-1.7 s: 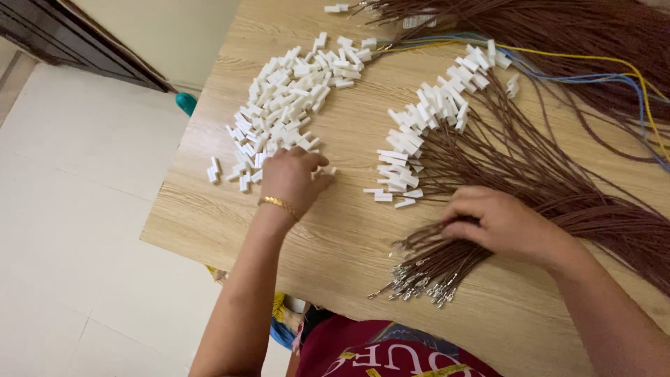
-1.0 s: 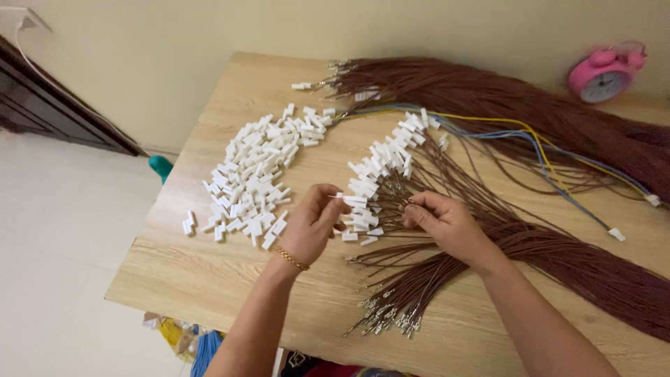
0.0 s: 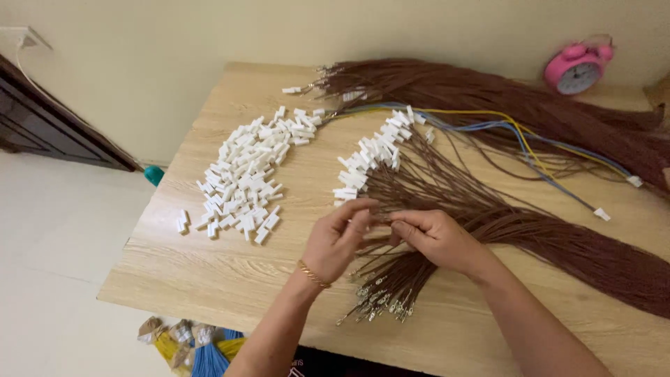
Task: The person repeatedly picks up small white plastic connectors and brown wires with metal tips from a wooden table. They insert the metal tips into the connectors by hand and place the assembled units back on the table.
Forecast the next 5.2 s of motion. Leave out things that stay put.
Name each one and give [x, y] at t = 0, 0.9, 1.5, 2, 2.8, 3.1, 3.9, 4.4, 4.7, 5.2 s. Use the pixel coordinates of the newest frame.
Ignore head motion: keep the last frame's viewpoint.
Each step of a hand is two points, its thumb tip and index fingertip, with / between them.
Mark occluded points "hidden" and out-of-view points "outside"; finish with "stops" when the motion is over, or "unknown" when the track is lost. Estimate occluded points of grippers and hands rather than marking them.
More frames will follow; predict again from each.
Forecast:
white plastic connector: [361, 173] [364, 164] [368, 163] [371, 163] [382, 172] [384, 171] hidden hidden hidden hidden
white plastic connector: hidden hidden hidden hidden hidden hidden hidden [285, 200] [334, 173] [370, 177]
brown wire with metal tip: [387, 219] [397, 169] [396, 169] [397, 171] [395, 170] [392, 169] hidden hidden hidden hidden
brown wire with metal tip: hidden hidden hidden hidden hidden hidden [367, 235] [375, 239] [378, 188] [391, 167]
left hand: [369, 217]/[375, 206] [358, 165]/[362, 146] [360, 157]/[367, 159] [363, 156]/[369, 159] [374, 161]/[376, 166] [374, 160]/[376, 167] [283, 209]/[270, 204] [291, 198]/[287, 193] [329, 179]/[334, 171] [366, 185]/[368, 167]
right hand: [396, 227]/[388, 231] [405, 170]/[404, 166] [403, 174]/[407, 168] [404, 176]/[407, 172] [398, 175]/[402, 174] [395, 171]/[398, 169] [374, 243]/[376, 237] [381, 244]/[384, 236] [387, 194]/[385, 189] [398, 175]/[397, 166]

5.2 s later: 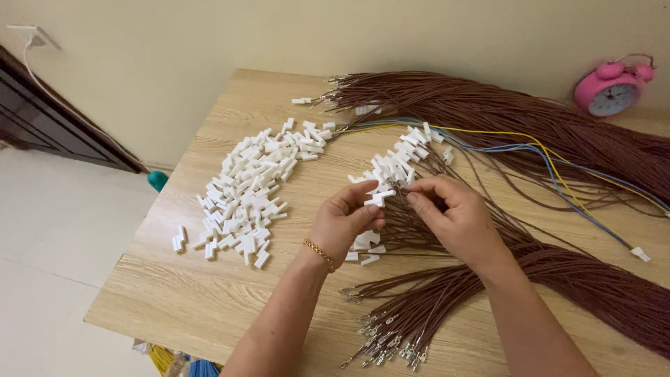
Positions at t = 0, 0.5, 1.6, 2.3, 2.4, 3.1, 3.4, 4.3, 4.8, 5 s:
left hand: [374, 208]/[378, 187] [376, 202]/[379, 188] [377, 198]/[381, 181] [373, 193]/[373, 185] [374, 195]/[373, 184] [376, 196]/[371, 182] [301, 198]/[297, 181] [312, 192]/[306, 186] [358, 217]/[364, 218] [359, 227]/[367, 228]
right hand: [412, 200]/[411, 190] [405, 201]/[403, 192] [411, 200]/[413, 200] [411, 204]/[416, 203] [409, 206]/[413, 206] [399, 206]/[405, 200] [390, 284]/[389, 269] [396, 253]/[403, 250] [395, 258]/[394, 255] [397, 247]/[397, 243]

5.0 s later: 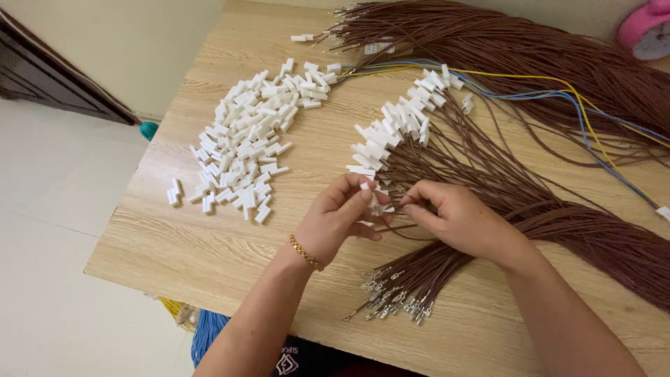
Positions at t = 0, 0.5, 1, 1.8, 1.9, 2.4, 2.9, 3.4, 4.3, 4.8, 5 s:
white plastic connector: [368, 195] [336, 227] [332, 173] [375, 145] [380, 146] [383, 148] [386, 150] [394, 154] hidden hidden hidden
white plastic connector: hidden hidden hidden hidden hidden hidden hidden hidden hidden [323, 121] [360, 137]
brown wire with metal tip: [398, 210] [382, 226] [399, 198] [416, 153] [416, 154] [415, 156] [416, 157] [413, 159] hidden hidden hidden
left hand: [367, 189]/[375, 191] [339, 230]/[344, 232] [333, 179]/[339, 170] [373, 145]/[381, 144] [373, 146]/[380, 146] [375, 144]/[383, 146] [379, 144]/[383, 148] [385, 147]/[387, 152] [277, 164]/[277, 149] [321, 128]/[327, 128] [346, 127]/[358, 127]
right hand: [407, 211]/[408, 206] [387, 236]/[389, 225] [405, 202]/[408, 200] [423, 157]/[427, 162] [425, 157]/[428, 163] [425, 160]/[428, 165] [426, 161]/[436, 167] [421, 163]/[431, 166] [424, 153]/[436, 132] [422, 155]/[423, 148] [423, 154]/[427, 145]

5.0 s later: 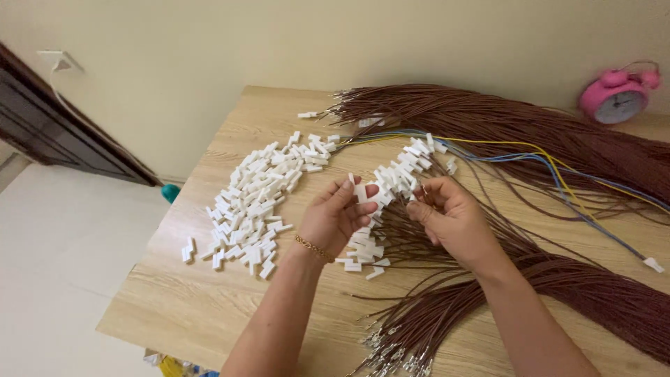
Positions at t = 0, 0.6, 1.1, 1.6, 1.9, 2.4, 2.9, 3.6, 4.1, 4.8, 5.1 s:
white plastic connector: [358, 190] [369, 188] [372, 191] [376, 191] [378, 193] [380, 196] [388, 199] [360, 191] hidden hidden hidden
brown wire with metal tip: hidden hidden hidden hidden hidden hidden hidden hidden [414, 194] [398, 210] [399, 210]
left hand: [346, 181]/[357, 181] [358, 184]/[367, 178] [369, 191]/[370, 192] [372, 191]/[374, 191] [372, 192]/[375, 191] [376, 196]/[376, 192] [387, 200]/[384, 200] [369, 197]/[355, 175] [301, 211]/[297, 208] [357, 184]/[369, 183] [366, 193]/[367, 192]
right hand: [411, 205]/[415, 197] [408, 207]/[409, 209] [407, 214]/[410, 217] [409, 213]/[410, 220] [408, 213]/[408, 218] [410, 210]/[407, 215] [406, 212]/[407, 218] [422, 198]/[413, 197] [418, 198]/[420, 196] [403, 216]/[406, 215] [403, 216]/[408, 215]

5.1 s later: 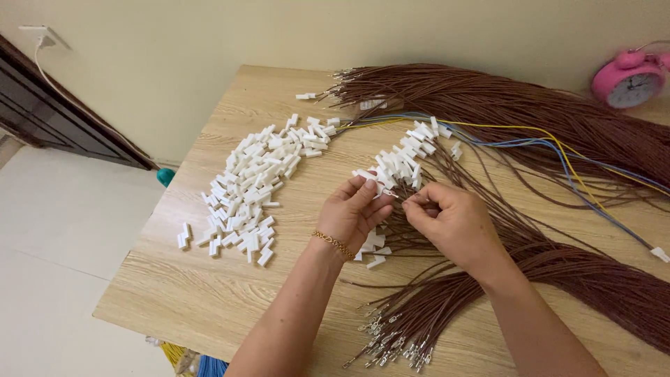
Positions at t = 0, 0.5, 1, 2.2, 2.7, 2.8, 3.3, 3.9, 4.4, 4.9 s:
white plastic connector: [372, 181] [376, 183] [378, 186] [383, 191] [393, 194] [389, 195] hidden hidden hidden hidden
white plastic connector: [184, 236] [184, 236] [184, 236] [184, 236] [184, 236] [184, 236] [180, 226] [339, 182] [374, 186] [380, 188]
brown wire with metal tip: hidden hidden hidden hidden hidden hidden [424, 176] [407, 192] [402, 199] [405, 201]
left hand: [369, 182]/[369, 181] [371, 184]/[371, 183] [372, 184]/[374, 184] [378, 188]/[379, 187] [392, 192]/[387, 191] [386, 191]/[384, 189] [196, 228]/[175, 230] [343, 190]/[345, 180] [370, 184]/[375, 184] [373, 187]/[376, 187]
right hand: [408, 207]/[412, 206] [409, 208]/[415, 211] [411, 206]/[420, 203] [408, 210]/[420, 207] [405, 207]/[416, 206] [403, 208]/[411, 202] [424, 179]/[434, 170] [412, 200]/[416, 194] [407, 206]/[415, 203] [408, 207]/[416, 204]

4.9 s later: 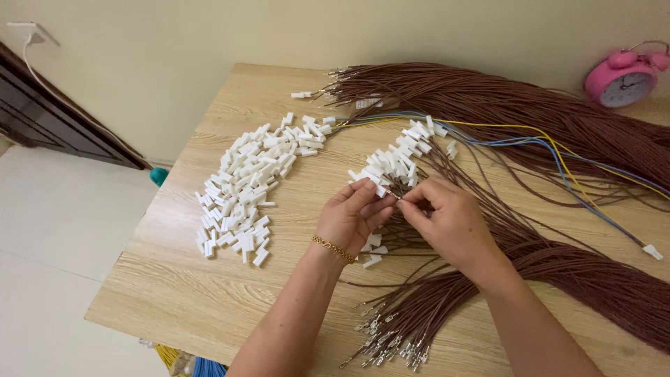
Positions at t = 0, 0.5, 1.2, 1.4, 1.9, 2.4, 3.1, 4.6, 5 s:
white plastic connector: hidden hidden hidden hidden hidden hidden [248, 226] [359, 200] [356, 199]
brown wire with metal tip: hidden hidden hidden hidden hidden hidden [370, 278] [384, 206] [386, 209]
left hand: [368, 185]/[371, 184] [372, 187]/[375, 184] [378, 193]/[382, 192] [376, 191]/[377, 190] [376, 191]/[377, 189] [361, 171]/[361, 165] [252, 232]/[245, 222] [349, 198]/[363, 190] [357, 202]/[353, 193]
right hand: [403, 205]/[412, 202] [401, 205]/[408, 203] [395, 204]/[406, 206] [395, 203]/[401, 202] [398, 202]/[406, 201] [380, 229]/[388, 220] [382, 276]/[382, 272] [390, 213]/[393, 206] [394, 216]/[398, 211]

